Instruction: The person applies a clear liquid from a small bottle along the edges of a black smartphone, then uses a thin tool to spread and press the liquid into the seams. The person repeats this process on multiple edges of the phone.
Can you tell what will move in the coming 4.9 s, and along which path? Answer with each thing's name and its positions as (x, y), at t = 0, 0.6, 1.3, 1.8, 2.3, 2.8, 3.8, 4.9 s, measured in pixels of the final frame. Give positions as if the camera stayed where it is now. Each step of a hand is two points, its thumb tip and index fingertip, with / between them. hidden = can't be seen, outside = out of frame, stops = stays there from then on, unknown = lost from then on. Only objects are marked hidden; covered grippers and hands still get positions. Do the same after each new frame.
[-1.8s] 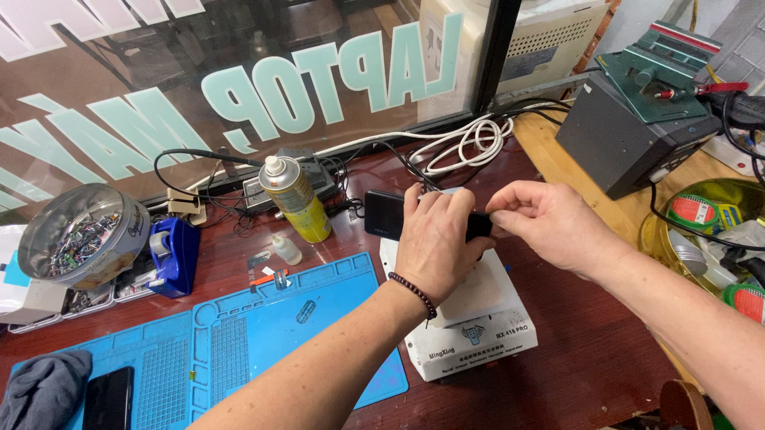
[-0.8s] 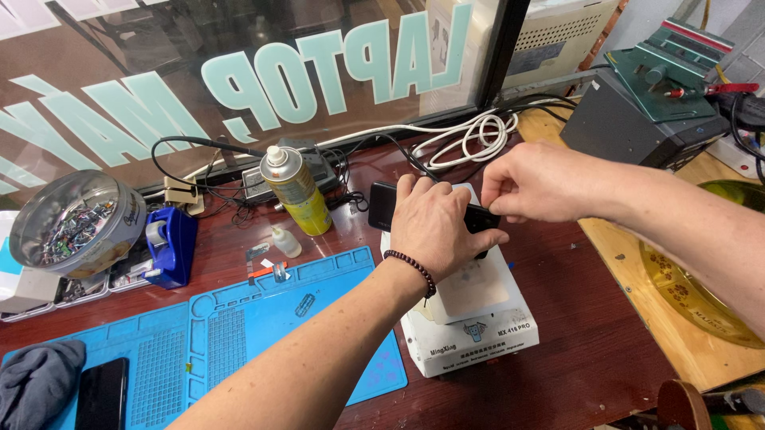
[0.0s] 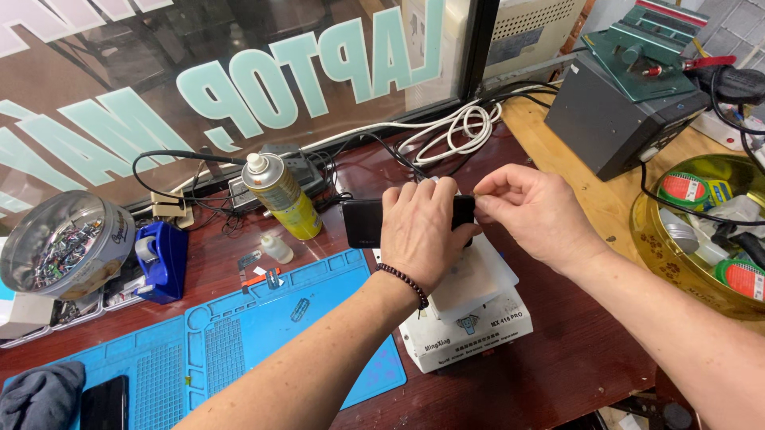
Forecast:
thin clear plastic pry strip: (473, 197) (472, 198) (472, 199) (472, 202) (471, 204) (480, 195) (472, 199) (462, 213)
left hand: (477, 230)/(451, 201) (470, 233)/(460, 197) (467, 229)/(463, 197) (457, 222)/(459, 194) (459, 221)/(459, 196) (468, 228)/(459, 190) (469, 227)/(458, 194) (460, 252)/(453, 192)
right hand: (482, 199)/(480, 193) (479, 198)/(474, 195) (481, 202)/(472, 198) (480, 205)/(471, 201) (480, 208)/(473, 204) (497, 197)/(486, 191) (477, 204)/(474, 204) (469, 219)/(466, 219)

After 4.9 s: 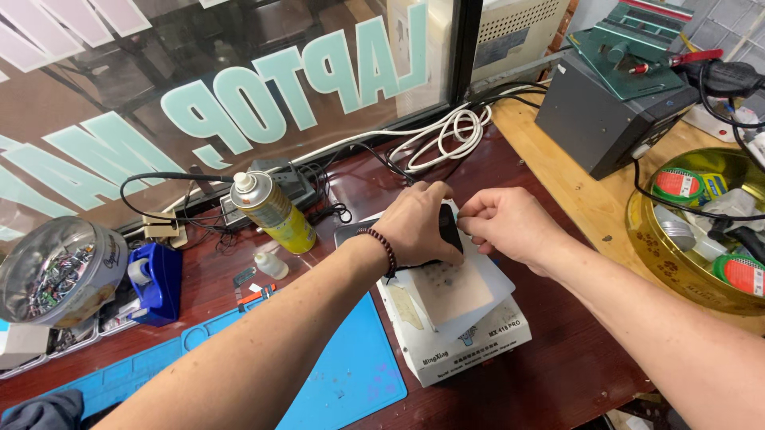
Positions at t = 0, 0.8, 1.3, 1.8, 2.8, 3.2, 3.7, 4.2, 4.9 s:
black OPPO smartphone: (400, 239) (398, 242) (399, 241) (399, 241) (399, 242) (401, 240) (404, 253) (412, 254) (432, 265)
thin clear plastic pry strip: (455, 220) (454, 222) (457, 225) (458, 233) (460, 242) (460, 242) hidden hidden (470, 192)
left hand: (456, 260)/(445, 199) (454, 264)/(438, 205) (458, 270)/(440, 206) (458, 267)/(435, 204) (458, 266)/(433, 207) (423, 283)/(391, 218) (427, 269)/(385, 235) (424, 241)/(386, 244) (276, 256)/(245, 254)
right hand: (462, 226)/(460, 225) (458, 230)/(458, 230) (467, 231)/(461, 228) (464, 241)/(459, 238) (465, 250)/(464, 247) (466, 247)/(464, 245) (472, 204)/(474, 201) (482, 256)/(481, 260) (486, 213)/(489, 210)

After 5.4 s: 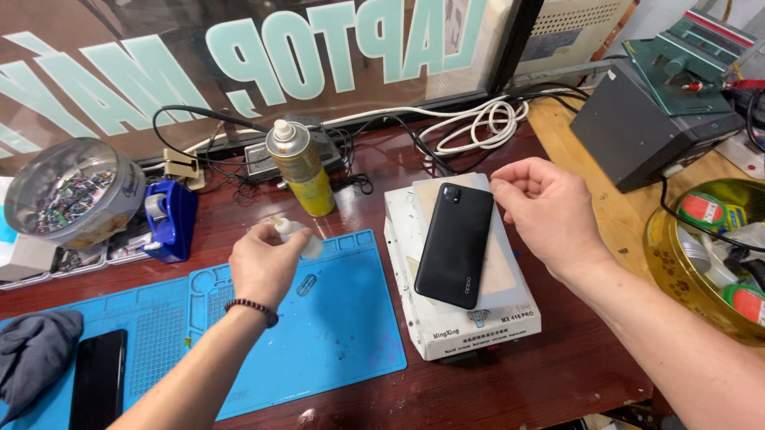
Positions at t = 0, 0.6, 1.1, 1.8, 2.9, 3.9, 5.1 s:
black OPPO smartphone: (454, 245) (447, 244) (443, 240) (430, 234) (444, 225) (458, 233) (448, 215)
small clear squeeze bottle: (298, 238) (548, 169) (557, 180) (546, 161) (566, 209) (549, 247) (549, 247)
thin clear plastic pry strip: hidden hidden hidden hidden hidden (489, 185) (469, 172)
left hand: (306, 232)/(290, 233) (478, 216)/(420, 200) (461, 225)/(435, 217) (431, 205)/(433, 201) (468, 205)/(441, 191) (494, 235)/(450, 176) (468, 228)/(435, 211)
right hand: (493, 187)/(491, 183) (542, 172)/(529, 153) (554, 180)/(543, 168) (539, 158)/(534, 142) (564, 206)/(554, 197) (506, 186)/(498, 182) (477, 175)/(474, 172)

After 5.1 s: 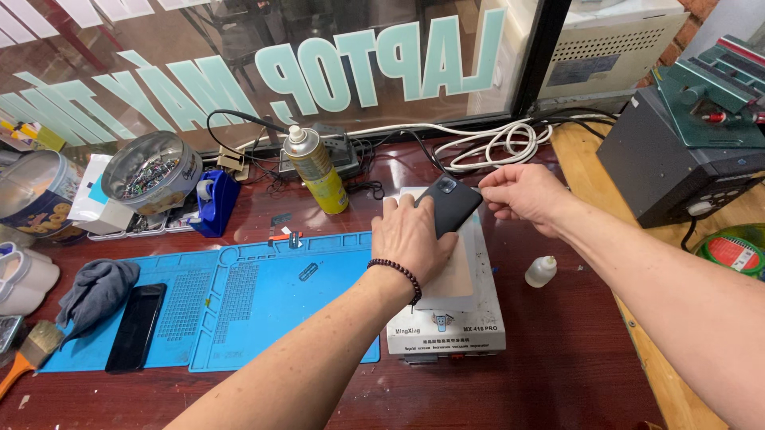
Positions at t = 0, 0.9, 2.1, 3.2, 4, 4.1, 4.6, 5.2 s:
thin clear plastic pry strip: (477, 189) (480, 193) (481, 190) (480, 201) (478, 210) (476, 213) (475, 216) (476, 204)
left hand: (454, 238)/(426, 219) (456, 243)/(435, 216) (469, 242)/(467, 190) (475, 236)/(465, 189) (474, 236)/(463, 188) (474, 237)/(464, 186) (467, 228)/(453, 171) (449, 244)/(415, 211)
right hand: (484, 193)/(482, 190) (491, 198)/(488, 196) (489, 191)/(483, 191) (485, 205)/(482, 202) (479, 211)/(479, 209) (479, 215)/(479, 213) (476, 219)/(476, 218) (483, 198)/(483, 196)

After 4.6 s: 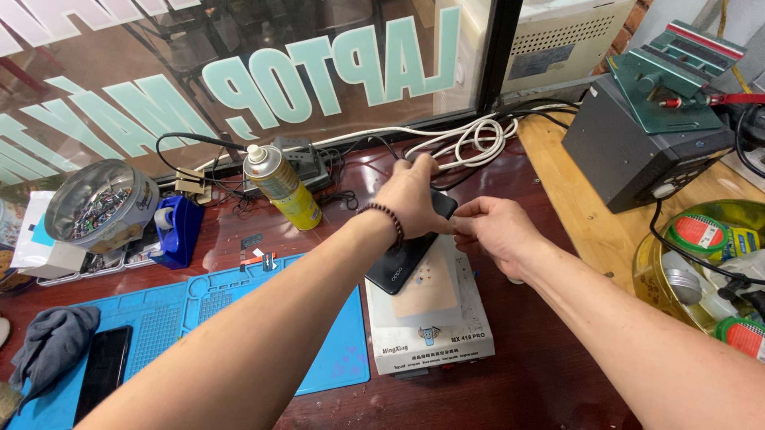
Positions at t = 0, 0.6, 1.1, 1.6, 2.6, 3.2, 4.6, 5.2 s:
black OPPO smartphone: (411, 241) (411, 226) (419, 218) (418, 219) (415, 220) (416, 221) (399, 198) (406, 228)
thin clear plastic pry strip: (451, 219) (451, 205) (455, 191) (450, 207) (445, 227) (444, 254) hidden hidden
left hand: (445, 233)/(424, 176) (428, 253)/(390, 222) (432, 273)/(404, 233) (428, 282)/(405, 232) (433, 269)/(397, 236) (437, 275)/(400, 245) (420, 154)/(388, 149) (393, 199)/(367, 174)
right hand: (452, 221)/(452, 220) (457, 199)/(457, 197) (461, 185)/(461, 185) (457, 207)/(456, 206) (449, 229)/(450, 228) (448, 256)/(449, 256) (454, 265)/(453, 267) (448, 221)/(440, 213)

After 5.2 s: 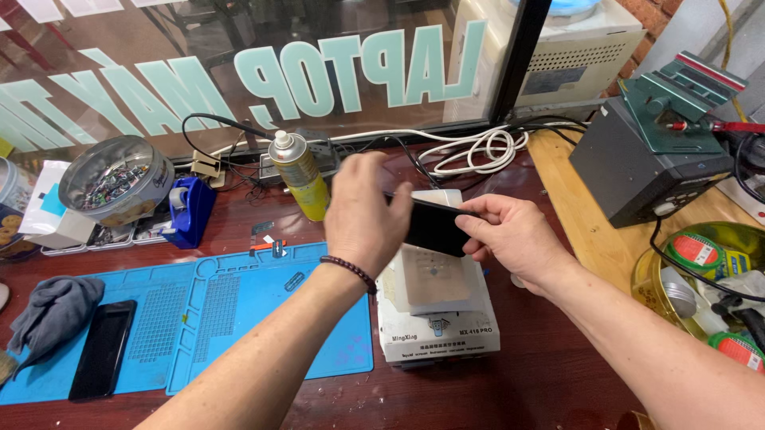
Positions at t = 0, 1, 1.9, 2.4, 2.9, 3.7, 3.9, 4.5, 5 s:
small clear squeeze bottle: (520, 279) (517, 249) (514, 203) (514, 209) (520, 261) (510, 267) stops
left hand: (411, 194)/(388, 169) (447, 231)/(436, 215) (447, 225)/(439, 210) (447, 226)/(439, 209) (447, 227)/(438, 209) (452, 229)/(441, 210) (473, 240)/(436, 216) stops
right hand: (462, 220)/(453, 213) (516, 250)/(513, 236) (497, 214)/(504, 195) (508, 212)/(505, 195) (517, 270)/(523, 248) (462, 197)/(459, 193) (459, 202)/(455, 196) (466, 210)/(470, 212) (463, 214)/(466, 212)

